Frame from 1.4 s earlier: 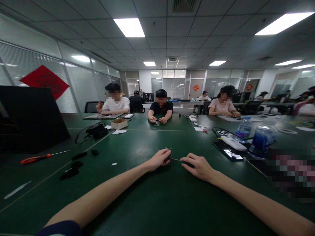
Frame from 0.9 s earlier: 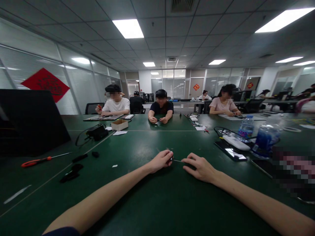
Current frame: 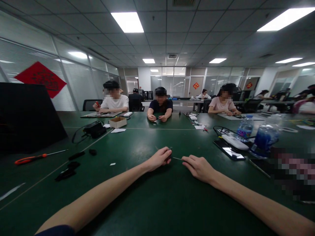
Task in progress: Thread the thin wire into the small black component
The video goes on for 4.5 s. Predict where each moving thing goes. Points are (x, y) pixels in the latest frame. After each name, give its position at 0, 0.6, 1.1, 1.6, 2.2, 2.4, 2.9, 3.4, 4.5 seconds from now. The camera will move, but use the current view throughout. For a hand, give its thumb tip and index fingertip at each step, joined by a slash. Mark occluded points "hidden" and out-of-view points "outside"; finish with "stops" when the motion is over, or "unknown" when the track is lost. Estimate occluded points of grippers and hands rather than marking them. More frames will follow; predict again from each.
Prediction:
left hand: (172, 151)/(171, 156) (171, 151)/(171, 155) (172, 152)/(172, 158) (171, 151)/(172, 157) (172, 152)/(172, 157) (172, 152)/(172, 157) (171, 152)/(172, 157) (171, 151)/(172, 157) (169, 150)/(175, 150)

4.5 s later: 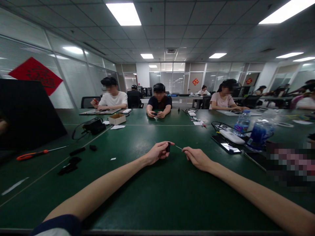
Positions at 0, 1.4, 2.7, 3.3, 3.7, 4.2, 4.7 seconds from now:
left hand: (168, 143)/(173, 144) (170, 147)/(174, 144) (170, 145)/(173, 149) (171, 146)/(172, 150) (171, 146)/(172, 150) (171, 147)/(171, 151) (172, 149)/(173, 149)

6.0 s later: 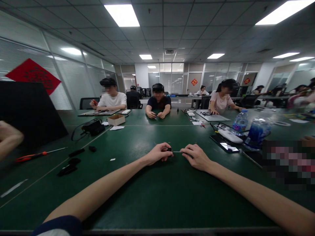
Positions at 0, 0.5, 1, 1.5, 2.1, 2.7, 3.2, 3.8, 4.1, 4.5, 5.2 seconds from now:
small black-handled screwdriver: (184, 153) (184, 153) (184, 153) (184, 153) (184, 153) (184, 154) (184, 154) (184, 154) (184, 154) (184, 154) (180, 159)
right hand: (185, 155)/(181, 152) (185, 155)/(181, 152) (185, 155)/(181, 152) (185, 156)/(181, 153) (185, 156)/(181, 154) (185, 157)/(181, 154) (184, 157)/(181, 154) (185, 157)/(181, 154) (185, 156)/(182, 154) (186, 156)/(182, 154) (183, 161)/(178, 159)

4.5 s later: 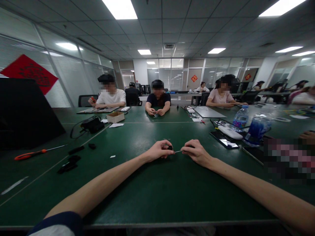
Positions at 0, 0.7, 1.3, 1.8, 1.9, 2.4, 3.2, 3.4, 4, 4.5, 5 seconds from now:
left hand: (174, 152)/(173, 148) (172, 147)/(172, 145) (171, 144)/(173, 145) (171, 145)/(174, 145) (171, 145)/(174, 145) (172, 147)/(173, 147) (174, 151)/(173, 149) stops

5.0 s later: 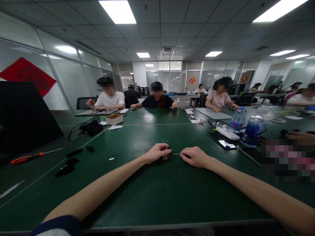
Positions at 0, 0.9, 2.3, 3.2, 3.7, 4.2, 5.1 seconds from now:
left hand: (171, 151)/(172, 152) (172, 154)/(172, 154) (168, 149)/(173, 147) (169, 145)/(171, 151) (168, 144)/(169, 148) (169, 145)/(168, 148) (169, 149)/(168, 152)
right hand: (183, 156)/(182, 157) (184, 150)/(183, 151) (183, 153)/(179, 149) (182, 157)/(179, 151) (183, 156)/(178, 151) (182, 157)/(178, 151) (183, 161)/(177, 154)

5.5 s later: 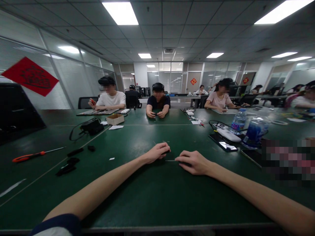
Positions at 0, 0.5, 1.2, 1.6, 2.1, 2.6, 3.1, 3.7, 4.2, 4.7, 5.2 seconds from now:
small black-handled screwdriver: (179, 161) (181, 154) (182, 153) (181, 152) (183, 153) (182, 154) stops
left hand: (170, 147)/(170, 151) (168, 143)/(171, 145) (170, 149)/(171, 145) (170, 151)/(172, 149) stops
right hand: (183, 165)/(176, 160) (183, 159)/(178, 152) (183, 156)/(179, 152) (183, 154)/(180, 149) (183, 156)/(180, 152) (183, 157)/(180, 154) stops

